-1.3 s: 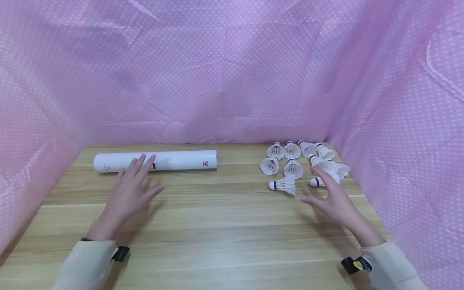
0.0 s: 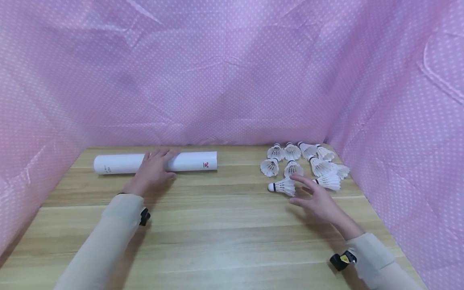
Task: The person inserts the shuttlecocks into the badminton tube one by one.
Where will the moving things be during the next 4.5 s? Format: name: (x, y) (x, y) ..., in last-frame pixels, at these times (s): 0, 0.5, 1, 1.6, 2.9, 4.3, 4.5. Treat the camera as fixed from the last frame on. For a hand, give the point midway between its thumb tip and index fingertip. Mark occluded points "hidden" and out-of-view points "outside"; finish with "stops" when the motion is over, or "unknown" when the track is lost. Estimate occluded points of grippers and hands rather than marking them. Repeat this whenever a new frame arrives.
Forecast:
white shuttlecock tube: (155, 163) (156, 162) (156, 162) (157, 164) (160, 167) (161, 169) (161, 171)

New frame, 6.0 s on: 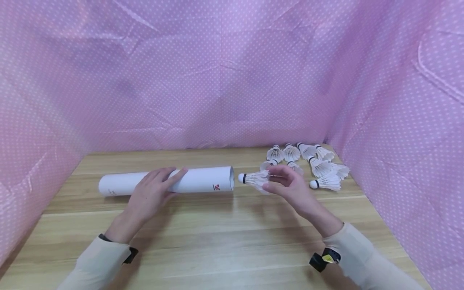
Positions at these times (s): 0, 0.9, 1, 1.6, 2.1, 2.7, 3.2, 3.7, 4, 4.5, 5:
white shuttlecock tube: (167, 182) (175, 182) (174, 182) (173, 182) (174, 182) (175, 182) (177, 182) (177, 180) (175, 180) (168, 180) (167, 181)
white feather shuttlecock: (254, 180) (245, 180) (245, 180) (243, 180) (243, 180) (243, 180) (243, 179) (243, 178) (242, 178) (237, 177) (236, 177)
right hand: (264, 179) (248, 179) (247, 179) (245, 179) (246, 181) (244, 179) (242, 180) (242, 179) (245, 180) (275, 188) (329, 187)

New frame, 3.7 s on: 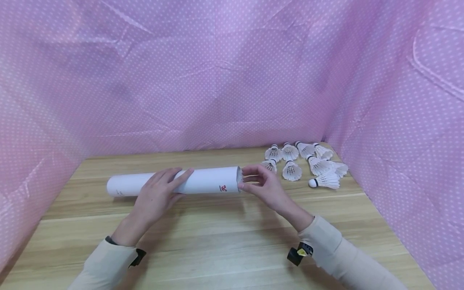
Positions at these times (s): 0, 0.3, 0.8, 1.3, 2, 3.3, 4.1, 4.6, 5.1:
white shuttlecock tube: (174, 182) (172, 182) (166, 182) stops
white feather shuttlecock: (240, 179) (239, 179) (234, 177) stops
left hand: (184, 185) (184, 185) (178, 185) (176, 185) (173, 186) (177, 184) (177, 184) unknown
right hand: (239, 180) (243, 180) (273, 187) (327, 186) (345, 187) (334, 182) (334, 186) stops

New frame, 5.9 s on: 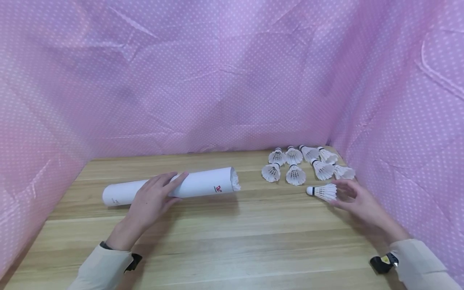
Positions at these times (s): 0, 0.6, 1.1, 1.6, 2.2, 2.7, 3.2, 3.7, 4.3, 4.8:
white feather shuttlecock: (323, 192) (317, 192) (305, 190) (287, 186) (267, 181) (254, 184) (247, 186) (244, 184) stops
left hand: (180, 188) (179, 189) (179, 190) (179, 190) (182, 191) (186, 191) stops
right hand: (332, 194) (327, 193) (316, 190) (299, 184) (278, 179) (262, 181) (249, 184) (241, 182) stops

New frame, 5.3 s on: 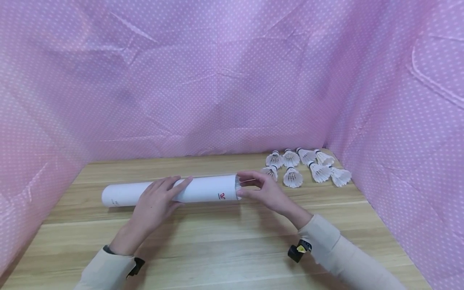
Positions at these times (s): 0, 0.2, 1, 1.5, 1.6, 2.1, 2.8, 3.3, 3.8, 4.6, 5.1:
right hand: (236, 185) (236, 185) (235, 182) (234, 183) (234, 184) (239, 185) (268, 182) (285, 176) (287, 175) (287, 177) (293, 175)

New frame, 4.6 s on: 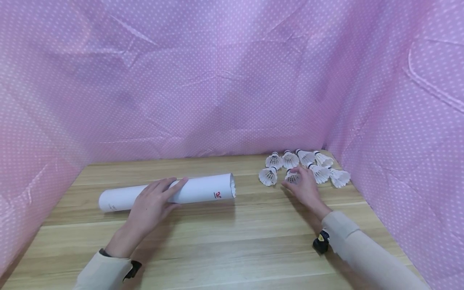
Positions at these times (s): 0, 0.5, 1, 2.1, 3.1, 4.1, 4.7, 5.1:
white feather shuttlecock: (292, 176) (295, 175) (298, 176) (301, 178) (285, 184) (249, 190) (245, 189) (244, 190)
right hand: (286, 178) (293, 176) (297, 176) (305, 178) (292, 186) (255, 189) (253, 186) (247, 187)

